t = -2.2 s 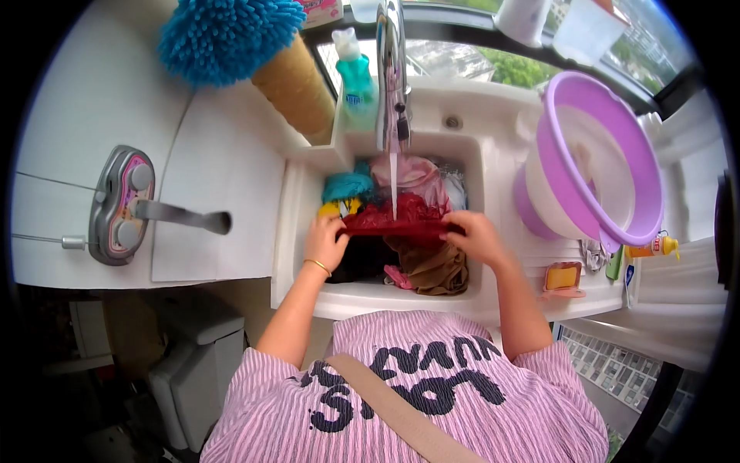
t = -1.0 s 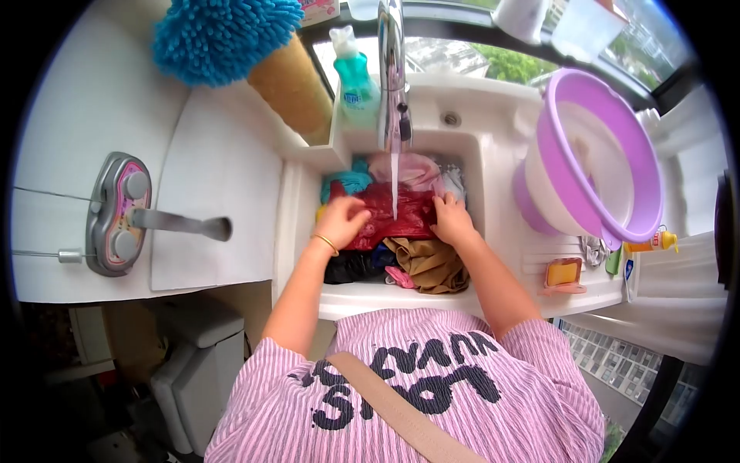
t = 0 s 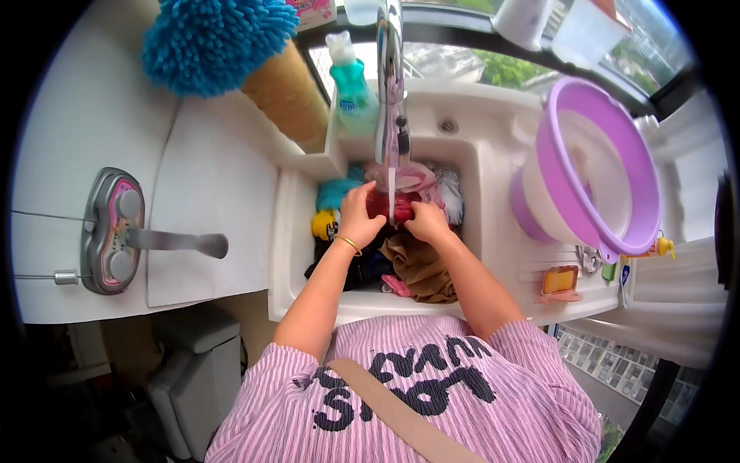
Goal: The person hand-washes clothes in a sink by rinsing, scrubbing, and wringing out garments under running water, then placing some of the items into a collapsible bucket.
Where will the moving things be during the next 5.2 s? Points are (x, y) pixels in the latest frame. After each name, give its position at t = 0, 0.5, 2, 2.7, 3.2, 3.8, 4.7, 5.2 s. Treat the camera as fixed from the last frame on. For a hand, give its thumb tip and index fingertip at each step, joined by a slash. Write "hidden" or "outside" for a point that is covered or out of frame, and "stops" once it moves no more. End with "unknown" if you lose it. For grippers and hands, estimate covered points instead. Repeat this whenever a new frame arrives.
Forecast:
dark red garment: (394, 207) (369, 220) (393, 233) (394, 218) (395, 229) (396, 214) (391, 224) (409, 222)
left hand: (381, 214)/(375, 189) (356, 175)/(386, 187) (391, 210)/(404, 211) (411, 227)/(387, 204) (409, 215)/(405, 204) (392, 191)/(401, 191) (388, 205)/(404, 208) (427, 239)/(400, 200)
right hand: (404, 223)/(408, 208) (360, 252)/(366, 229) (381, 195)/(371, 193) (384, 186)/(384, 186) (375, 195)/(388, 175) (404, 206)/(398, 197) (376, 195)/(372, 191) (396, 201)/(394, 196)

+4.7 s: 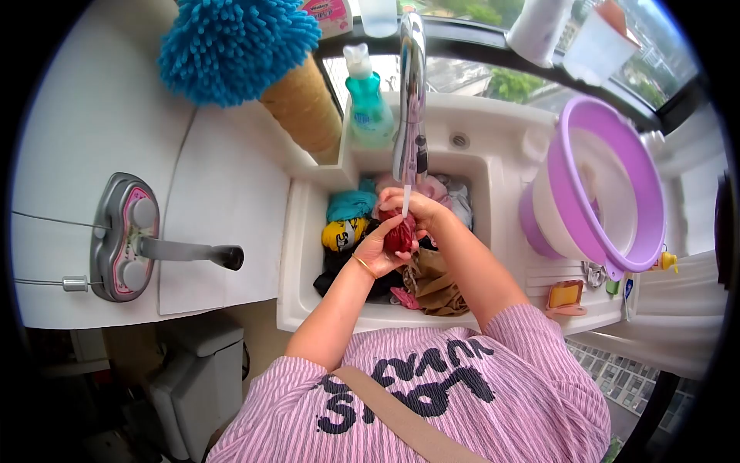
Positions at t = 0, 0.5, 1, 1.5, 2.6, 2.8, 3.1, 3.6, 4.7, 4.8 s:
dark red garment: (399, 233) (416, 231) (432, 240) (613, 137) (575, 176) stops
dark navy garment: hidden (388, 237) (388, 237) (388, 237) (396, 238) (392, 238) (393, 221) (404, 219) (400, 223) (398, 221)
left hand: (396, 216)/(412, 218) (434, 249)/(408, 210) (444, 265)/(423, 218) (422, 270)/(424, 252) (382, 211)/(379, 218) (378, 199)/(376, 208) (353, 173)/(357, 180) (370, 222)/(358, 215) (396, 271)/(392, 248) (398, 262)/(394, 248)
right hand: (384, 205)/(381, 201) (404, 210)/(402, 205) (434, 217)/(438, 219) (624, 122)/(642, 118) (415, 247)/(419, 225) (421, 249)/(421, 226) (434, 233)/(436, 216) (424, 262)/(422, 248) (408, 235)/(414, 212) (409, 226)/(416, 201)

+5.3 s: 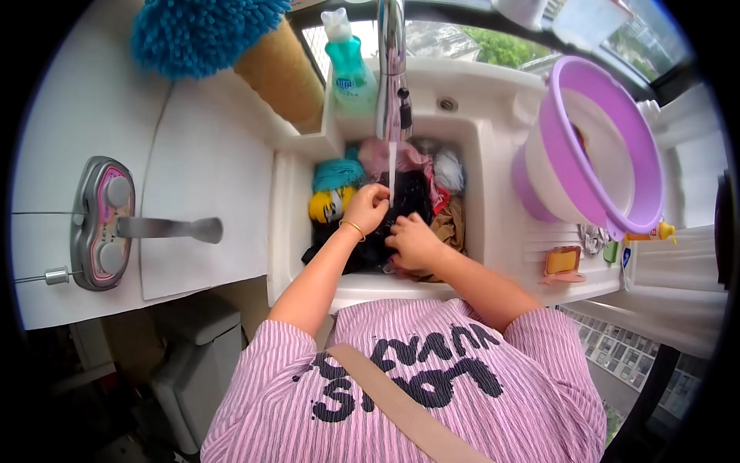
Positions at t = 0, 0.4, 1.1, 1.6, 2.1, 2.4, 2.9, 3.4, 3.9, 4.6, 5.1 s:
dark navy garment: (400, 204) (404, 211) (406, 211) (414, 210) (419, 206) stops
small bright pink garment: (397, 263) (397, 258) (397, 252) (388, 187) (384, 180) (369, 173) (387, 194) (387, 208) (381, 203) (386, 213) (389, 189)
small white garment: hidden hidden hidden (395, 254) (386, 258) (399, 234) (402, 247) (406, 255) stops
left hand: (390, 203)/(387, 195) (402, 224)/(384, 216) (394, 252)/(397, 240) (382, 179)/(377, 180) (377, 162)/(371, 167) (363, 156)/(357, 162) (395, 225)/(394, 220) (383, 201)/(379, 201) (365, 185)/(372, 191) (380, 180)/(390, 186) (361, 198)/(358, 198)
right hand: (398, 255)/(394, 245) (396, 279)/(404, 271) (413, 233)/(409, 214) (421, 227)/(410, 208) (397, 258)/(400, 252) (411, 220)/(419, 224) (419, 226)/(420, 222) (394, 197)/(390, 188) (387, 185)/(383, 188) (381, 185)/(391, 192) (411, 157)/(417, 172)

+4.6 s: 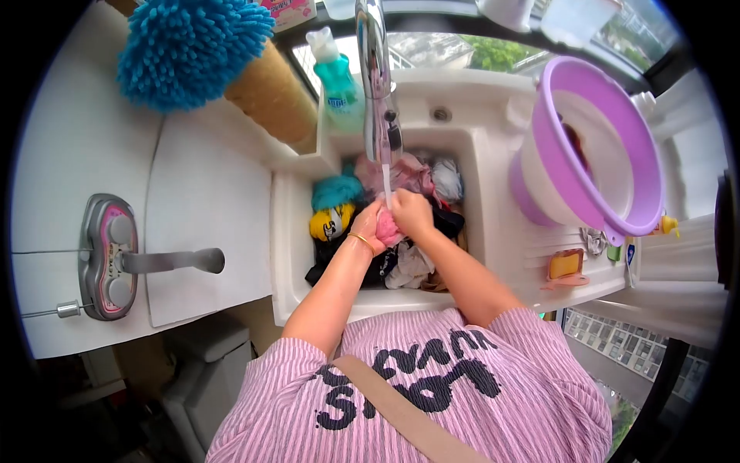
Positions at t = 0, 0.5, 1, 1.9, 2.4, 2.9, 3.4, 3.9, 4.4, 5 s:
small bright pink garment: (388, 227) (390, 203) (372, 205) (375, 215) (392, 223) (388, 211) (422, 219) (598, 121) hidden hidden
small white garment: (410, 267) (410, 267) (410, 267) (410, 267) (410, 267) (410, 267) (410, 267) (411, 249) (404, 236) (372, 193)
left hand: (381, 195)/(391, 201) (363, 213)/(360, 213) (332, 192)/(334, 183) (366, 194)/(385, 199) (388, 198)/(393, 202) (413, 229)/(410, 227) (419, 231)/(418, 205) (412, 241)/(408, 227) (409, 228)/(401, 221) (335, 205)/(322, 203)
right hand: (382, 200)/(392, 206) (408, 172)/(416, 186) (408, 216)/(411, 200) (375, 223)/(382, 209) (383, 195)/(373, 197) (377, 188)/(371, 188) (430, 200)/(425, 196) (599, 91)/(602, 78) (433, 248)/(433, 230) (427, 219)/(424, 208)

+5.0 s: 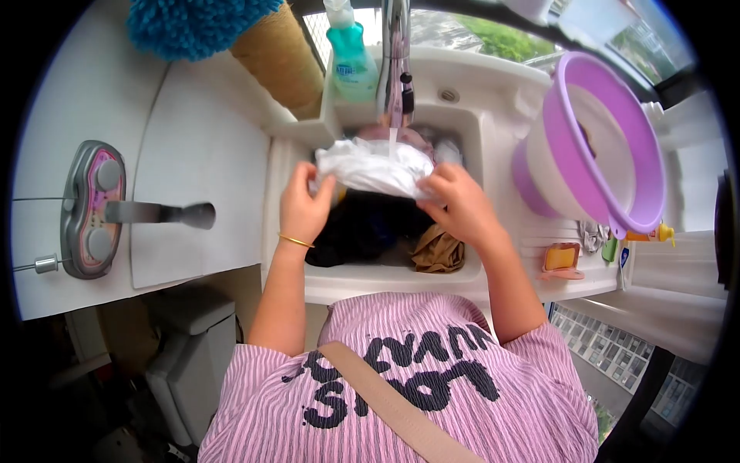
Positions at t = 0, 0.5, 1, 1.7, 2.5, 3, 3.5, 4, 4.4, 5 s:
small white garment: (376, 168) (383, 193) (397, 225) (395, 196) (393, 177) (394, 217) (391, 218) (398, 203) (402, 212) (392, 244)
left hand: (331, 182)/(318, 180) (393, 210)/(383, 175) (395, 208)/(390, 193) (400, 209)/(394, 188) (340, 187)/(348, 171) (378, 231)/(374, 195) (368, 226)/(368, 213) (348, 211)/(359, 198) (365, 221)/(373, 202) (383, 244)/(377, 224)
right hand: (429, 203)/(427, 191) (398, 198)/(393, 177) (407, 211)/(407, 202) (417, 205)/(416, 194) (447, 183)/(430, 172) (413, 223)/(406, 205) (419, 223)/(410, 210) (454, 208)/(433, 203) (448, 211)/(424, 193) (398, 241)/(389, 223)

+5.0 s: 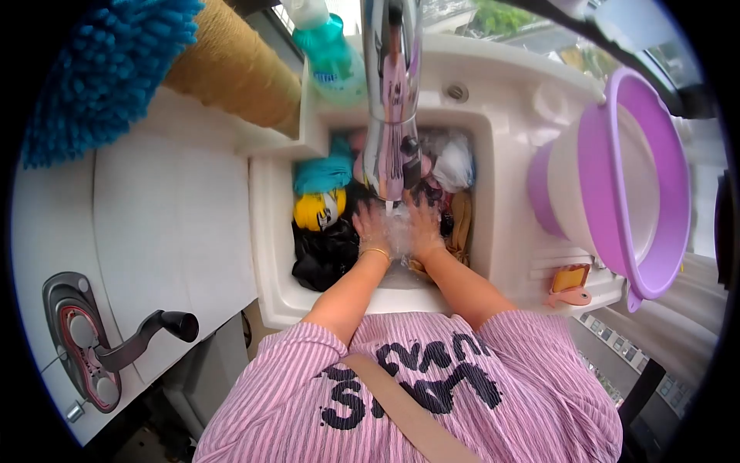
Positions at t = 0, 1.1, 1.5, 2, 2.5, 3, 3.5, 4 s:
small white garment: (399, 231) (401, 210) (395, 227) (398, 217) (409, 206) (397, 216) (399, 203) (425, 199)
left hand: (389, 231)/(382, 210) (383, 225)/(393, 207) (379, 241)/(382, 222) (354, 228)/(372, 213) (401, 229)/(404, 189) (390, 233)/(390, 200) (376, 193)/(385, 202) (404, 186)/(427, 181)
right hand: (404, 229)/(395, 209) (424, 219)/(405, 198) (408, 227)/(391, 208) (445, 216)/(425, 206) (419, 221)/(412, 190) (408, 233)/(404, 211) (400, 228)/(407, 209) (450, 161)/(417, 155)

